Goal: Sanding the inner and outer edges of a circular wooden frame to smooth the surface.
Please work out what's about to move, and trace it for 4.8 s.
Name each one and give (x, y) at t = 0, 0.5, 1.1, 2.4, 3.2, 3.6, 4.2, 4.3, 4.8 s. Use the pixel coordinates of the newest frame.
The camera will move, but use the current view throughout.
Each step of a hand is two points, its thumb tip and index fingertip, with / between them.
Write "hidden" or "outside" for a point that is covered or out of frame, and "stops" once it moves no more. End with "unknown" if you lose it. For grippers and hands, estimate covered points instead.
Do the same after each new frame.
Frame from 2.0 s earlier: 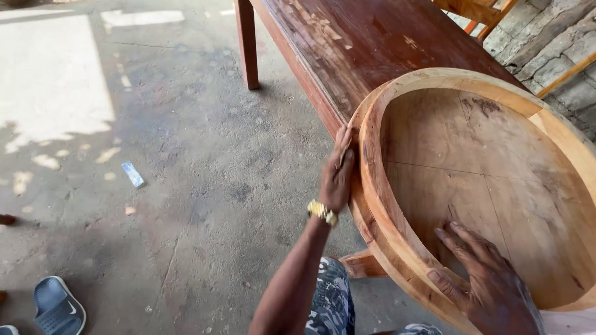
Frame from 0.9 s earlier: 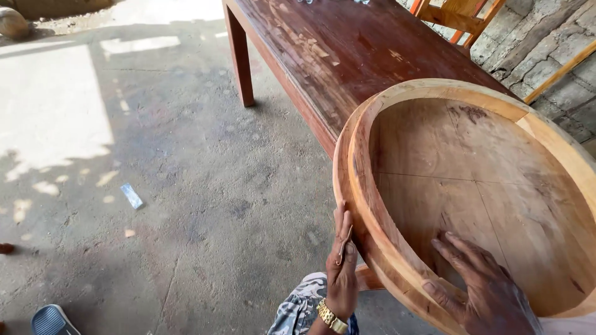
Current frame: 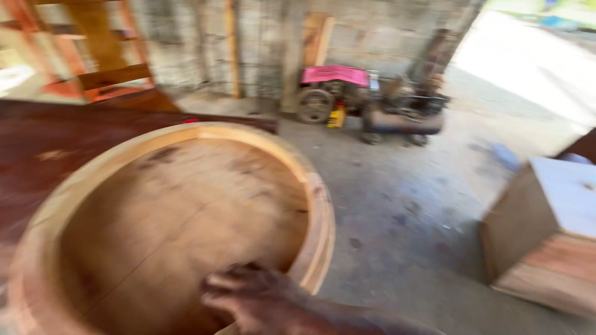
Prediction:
circular wooden frame: (177, 237) (144, 267) (142, 278) (182, 248) (223, 247) (180, 244) (176, 252) stops
left hand: (168, 301)/(161, 282) (216, 235)/(212, 220) outside outside outside outside outside outside outside
right hand: outside/(208, 295) outside/(181, 333) outside/(178, 305) (244, 316)/(218, 283) (324, 266)/(310, 260) (239, 296)/(218, 262) outside/(158, 305) stops

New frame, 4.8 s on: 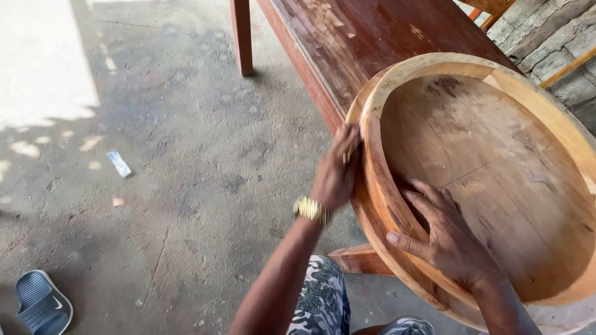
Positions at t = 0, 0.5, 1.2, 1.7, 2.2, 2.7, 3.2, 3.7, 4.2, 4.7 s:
circular wooden frame: (480, 186) (480, 188) (482, 186) (479, 186) (476, 186) (480, 188) (493, 202) (490, 206) (487, 200) (486, 198)
small piece of sandpaper: (350, 151) (347, 141) (345, 163) (346, 184) (363, 231) (350, 196) (368, 204) (354, 166) (348, 156) (350, 166)
left hand: (353, 156)/(358, 132) (352, 150)/(359, 124) (354, 169)/(362, 141) (356, 181)/(361, 151) (363, 217)/(364, 183) (352, 182)/(357, 154) (368, 208)/(368, 174) (362, 173)/(365, 146) (353, 165)/(357, 146) (353, 168)/(356, 146)
right hand: (390, 239)/(406, 192) (390, 237)/(405, 190) (391, 235)/(408, 190) (389, 236)/(404, 189) (390, 236)/(405, 190) (387, 236)/(404, 191) (391, 232)/(414, 224) (405, 264)/(431, 258) (387, 240)/(397, 230) (388, 235)/(400, 228)

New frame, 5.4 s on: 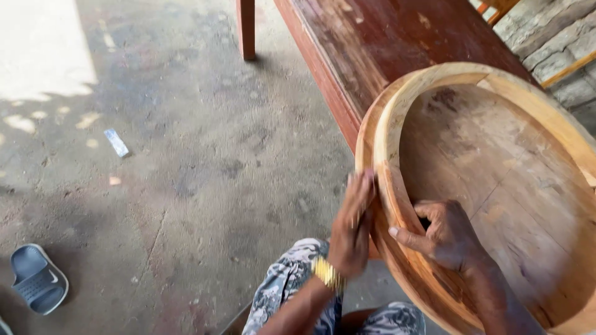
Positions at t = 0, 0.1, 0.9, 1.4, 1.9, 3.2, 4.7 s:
circular wooden frame: (489, 197) (493, 201) (491, 195) (490, 198) (500, 208) (501, 200) (503, 201)
small piece of sandpaper: (361, 209) (367, 164) (361, 233) (364, 206) (360, 142) (368, 214) (361, 215)
left hand: (368, 199)/(369, 167) (370, 172)/(373, 146) (367, 224)/(376, 195) (363, 208)/(365, 175) (360, 160)/(358, 132) (371, 202)/(374, 167) (370, 196)/(377, 163)
right hand: (394, 231)/(400, 222) (393, 231)/(399, 221) (388, 233)/(399, 223) (388, 233)/(400, 225) (395, 249)/(419, 232) (403, 203)/(410, 193) (397, 208)/(409, 194)

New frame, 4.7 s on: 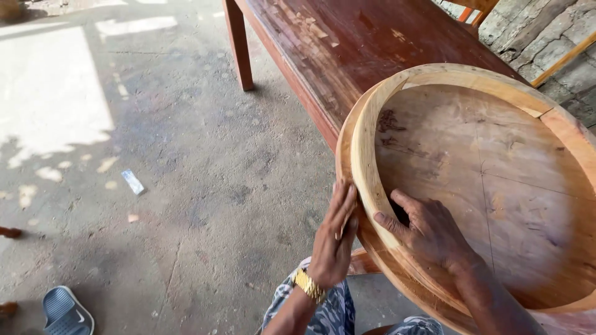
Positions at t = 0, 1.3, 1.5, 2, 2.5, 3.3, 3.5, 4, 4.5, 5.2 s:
circular wooden frame: (477, 195) (470, 192) (477, 196) (490, 193) (476, 206) (471, 195) (467, 189) (467, 189) (453, 186) (452, 182)
small piece of sandpaper: (345, 223) (338, 147) (343, 196) (339, 161) (341, 229) (330, 161) (328, 202) (325, 188) (333, 245) (330, 162)
left hand: (351, 204)/(354, 172) (344, 160)/(343, 135) (348, 201)/(343, 171) (346, 161)/(341, 144) (342, 219)/(331, 194) (331, 165)/(343, 138) (334, 189)/(343, 164) (336, 180)/(345, 155) (334, 232)/(326, 200) (334, 160)/(337, 137)
right hand: (376, 214)/(391, 198) (370, 208)/(385, 202) (373, 209)/(387, 193) (353, 156)/(373, 149) (360, 245)/(368, 208) (360, 239)/(369, 209) (365, 240)/(370, 207) (362, 239)/(373, 208) (361, 238)/(370, 209) (357, 243)/(371, 214)

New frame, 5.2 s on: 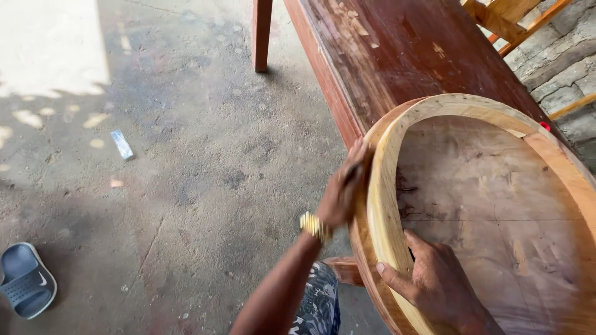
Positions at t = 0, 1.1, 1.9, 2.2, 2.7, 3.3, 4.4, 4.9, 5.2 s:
circular wooden frame: (489, 221) (499, 241) (493, 218) (492, 219) (504, 231) (509, 247) (495, 234) (489, 221) (488, 216)
small piece of sandpaper: (354, 172) (361, 232) (359, 212) (353, 181) (350, 165) (361, 192) (365, 180) (359, 195) (361, 153)
left hand: (359, 171)/(365, 148) (361, 235)/(354, 199) (358, 211)/(362, 185) (361, 183)/(366, 162) (326, 159)/(353, 154) (353, 214)/(365, 194) (361, 189)/(361, 169) (356, 202)/(352, 177) (357, 167)/(356, 148)
right hand: (374, 265)/(389, 236) (463, 312)/(468, 295) (377, 222)/(392, 211) (379, 217)/(392, 203) (392, 212)/(405, 196) (376, 210)/(372, 206) (443, 292)/(463, 260) (451, 293)/(465, 262) (456, 291)/(468, 262)

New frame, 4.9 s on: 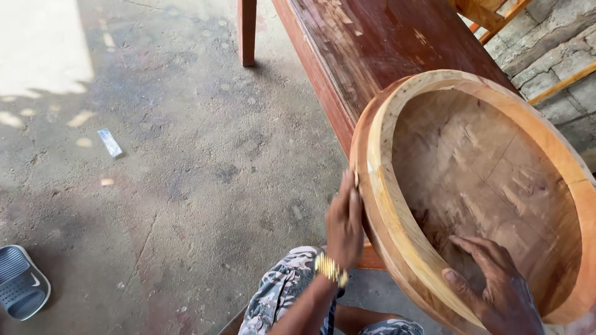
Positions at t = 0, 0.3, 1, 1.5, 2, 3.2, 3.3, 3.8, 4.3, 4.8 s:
circular wooden frame: (480, 200) (479, 196) (478, 195) (482, 202) (486, 207) (500, 218) (498, 217) (500, 221) (502, 215) (509, 220)
small piece of sandpaper: (356, 181) (356, 139) (369, 199) (372, 209) (352, 175) (360, 131) (357, 147) (357, 161) (356, 190) (353, 190)
left hand: (353, 187)/(348, 163) (353, 153)/(352, 135) (369, 203)/(362, 175) (370, 216)/(366, 184) (351, 179)/(348, 157) (357, 138)/(360, 131) (356, 159)/(359, 148) (356, 172)/(361, 157) (360, 201)/(361, 182) (357, 201)/(358, 182)
right hand: (446, 271)/(458, 241) (450, 269)/(460, 241) (452, 267)/(463, 241) (439, 271)/(458, 248) (435, 272)/(454, 248) (438, 275)/(456, 250) (437, 273)/(456, 250) (441, 276)/(457, 254) (439, 273)/(458, 249) (438, 274)/(456, 248)

